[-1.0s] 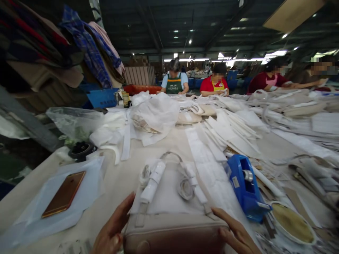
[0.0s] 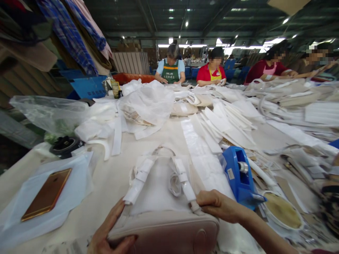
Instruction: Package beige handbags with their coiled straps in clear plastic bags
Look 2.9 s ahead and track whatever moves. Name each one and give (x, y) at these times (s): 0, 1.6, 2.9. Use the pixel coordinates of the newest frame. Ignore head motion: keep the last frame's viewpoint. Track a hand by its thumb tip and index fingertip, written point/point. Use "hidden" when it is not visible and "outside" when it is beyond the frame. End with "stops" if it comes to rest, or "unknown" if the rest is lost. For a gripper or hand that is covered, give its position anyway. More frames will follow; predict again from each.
beige handbag with wrapped coiled straps: (163, 210) (163, 200) (157, 189)
left hand: (131, 229)/(125, 204) (165, 186)/(182, 177) (190, 169)/(193, 178)
right hand: (199, 210)/(194, 220) (220, 209)/(208, 197) (215, 210)/(200, 193)

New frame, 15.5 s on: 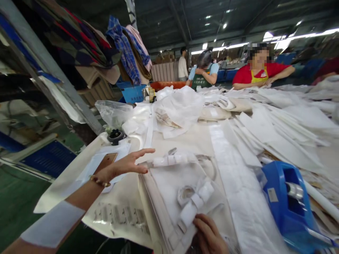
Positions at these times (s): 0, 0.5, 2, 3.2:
left hand: (152, 171)/(157, 155) (151, 203)/(152, 180) (168, 174)/(162, 157) (171, 156)/(166, 148)
right hand: (199, 233)/(191, 223) (216, 190)/(210, 189) (205, 189)/(208, 194) (205, 188)/(209, 194)

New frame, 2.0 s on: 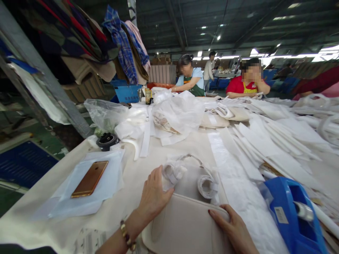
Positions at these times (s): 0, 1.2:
left hand: (170, 188)/(162, 168) (174, 168)/(168, 158)

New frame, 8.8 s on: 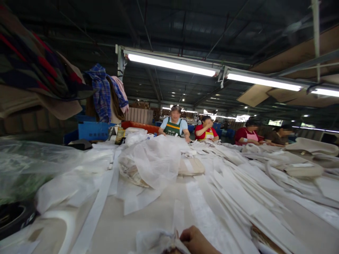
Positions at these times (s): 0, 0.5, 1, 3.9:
beige handbag with wrapped coiled straps: (162, 247) (171, 239) outside hidden
right hand: (179, 245)/(177, 250) (185, 241)/(183, 243) (184, 249)/(184, 251) outside

